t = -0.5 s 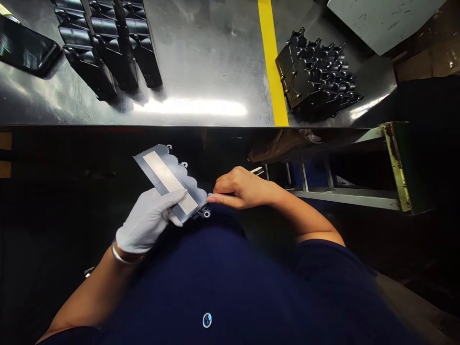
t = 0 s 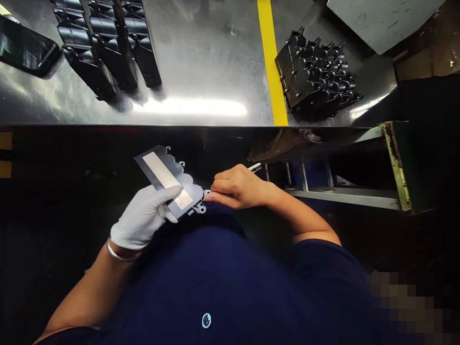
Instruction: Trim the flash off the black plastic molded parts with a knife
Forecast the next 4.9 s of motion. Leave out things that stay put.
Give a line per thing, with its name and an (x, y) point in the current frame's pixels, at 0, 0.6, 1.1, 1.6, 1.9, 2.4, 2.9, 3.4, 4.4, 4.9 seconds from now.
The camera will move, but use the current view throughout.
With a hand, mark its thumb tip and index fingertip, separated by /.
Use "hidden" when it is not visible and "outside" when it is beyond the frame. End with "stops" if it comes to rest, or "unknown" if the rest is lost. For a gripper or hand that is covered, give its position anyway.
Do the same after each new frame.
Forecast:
black plastic molded part: (170, 183) (180, 188) (178, 185) (185, 210) (185, 208) (187, 206) (189, 205) (186, 204) (190, 206) (185, 200)
slim metal trimming knife: (250, 171) (238, 170) (224, 182) (214, 187) (209, 187) (201, 187) (202, 189) (201, 190) (213, 197) (204, 187)
left hand: (183, 185)/(187, 183) (185, 185)/(188, 185) (171, 176)/(172, 179) (191, 192)/(191, 196) (187, 189)/(183, 189) (184, 188)/(182, 189) (184, 187)/(182, 187) (181, 185)/(178, 186) (188, 189)/(185, 190) (181, 178)/(179, 182)
right hand: (204, 200)/(219, 197) (208, 218)/(196, 193) (198, 188)/(192, 178) (198, 188)/(196, 191) (204, 170)/(200, 178) (200, 186)/(200, 194) (202, 187)/(203, 196) (203, 188)/(205, 196) (201, 218)/(221, 206) (194, 206)/(207, 190)

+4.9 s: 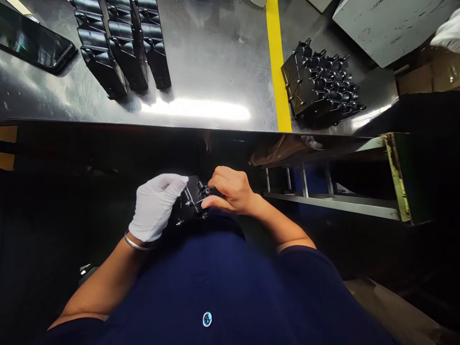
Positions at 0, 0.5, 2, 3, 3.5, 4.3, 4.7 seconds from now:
black plastic molded part: (189, 201) (185, 197) (190, 195) (185, 160) (167, 27) stops
black plastic molded part: (295, 82) (295, 82) (295, 82) (295, 82) (295, 82) (214, 112) (191, 135)
slim metal trimming knife: (208, 189) (209, 183) (228, 192) hidden hidden hidden (236, 111)
left hand: (186, 179)/(184, 183) (183, 169)/(184, 180) (185, 172)/(181, 177) (159, 139)/(167, 143) (156, 160)/(157, 158) (216, 121)/(207, 125) (188, 138)/(181, 157)
right hand: (198, 207)/(211, 192) (214, 184)/(210, 192) (209, 195)/(217, 205) (189, 182)/(191, 154) (175, 32)/(184, 20) (221, 140)/(224, 139) (221, 99)/(218, 101)

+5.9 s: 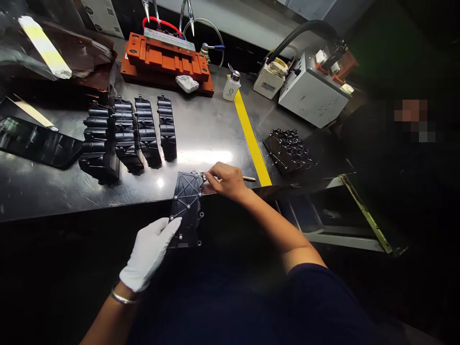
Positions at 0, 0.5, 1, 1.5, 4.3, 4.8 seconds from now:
slim metal trimming knife: (229, 176) (229, 188) (229, 193) (229, 197) (177, 276) (187, 252)
right hand: (205, 174)/(209, 179) (206, 192)/(212, 196) (207, 191)/(212, 197) (208, 193)/(211, 198) (176, 286)/(168, 273) (187, 258)/(181, 249)

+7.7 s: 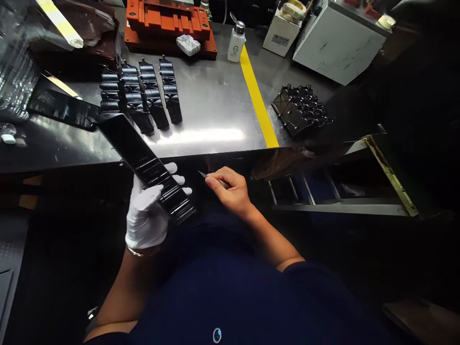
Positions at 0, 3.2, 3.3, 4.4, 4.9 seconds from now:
black plastic molded part: (147, 168) hidden hidden (189, 203) (191, 208)
slim metal trimming knife: (214, 180) (211, 178) (211, 179) (224, 198) (245, 187)
right hand: (206, 182)/(204, 186) (215, 180)/(210, 182) (216, 181)/(210, 181) (217, 210)/(229, 200) (218, 194)/(232, 198)

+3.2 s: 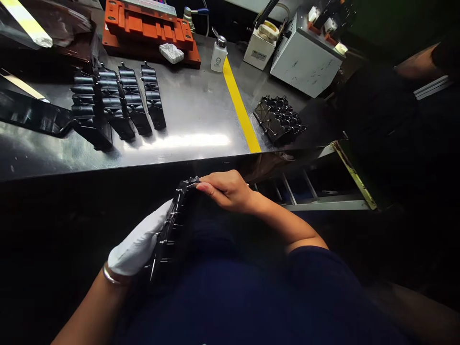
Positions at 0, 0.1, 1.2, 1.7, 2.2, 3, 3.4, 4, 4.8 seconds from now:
black plastic molded part: hidden hidden (174, 212) (176, 217) (179, 223) (181, 227) (184, 222) (166, 188) (171, 204)
slim metal trimming knife: (195, 185) (196, 186) (209, 204) (230, 193) (218, 208) (223, 192) (221, 205) (211, 193) (202, 194)
right hand: (200, 187)/(195, 189) (200, 188)/(195, 188) (202, 218)/(214, 206) (203, 201)/(218, 204) (209, 224)/(233, 214) (199, 236)/(217, 207) (211, 239)/(229, 214) (191, 194)/(197, 194) (199, 194)/(199, 195)

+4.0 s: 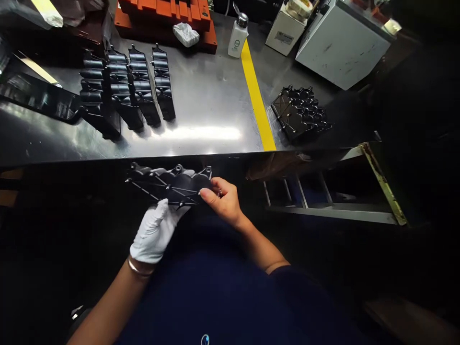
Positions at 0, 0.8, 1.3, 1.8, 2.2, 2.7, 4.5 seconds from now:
black plastic molded part: (171, 184) (176, 200) (173, 205) (175, 210) (170, 203) (169, 203) (137, 185)
slim metal trimming knife: (218, 193) (207, 193) (213, 186) (206, 194) (221, 219) (217, 210) (210, 195)
left hand: (169, 193)/(174, 184) (175, 197)/(182, 188) (173, 209)/(181, 193) (180, 216)/(181, 198) (182, 220)/(183, 206) (180, 207)/(184, 192) (168, 194)/(165, 176)
right hand: (196, 193)/(202, 192) (204, 194)/(205, 194) (212, 186)/(214, 191) (209, 194)/(211, 202) (204, 258)/(221, 234) (198, 235)/(218, 217) (191, 200)/(193, 185)

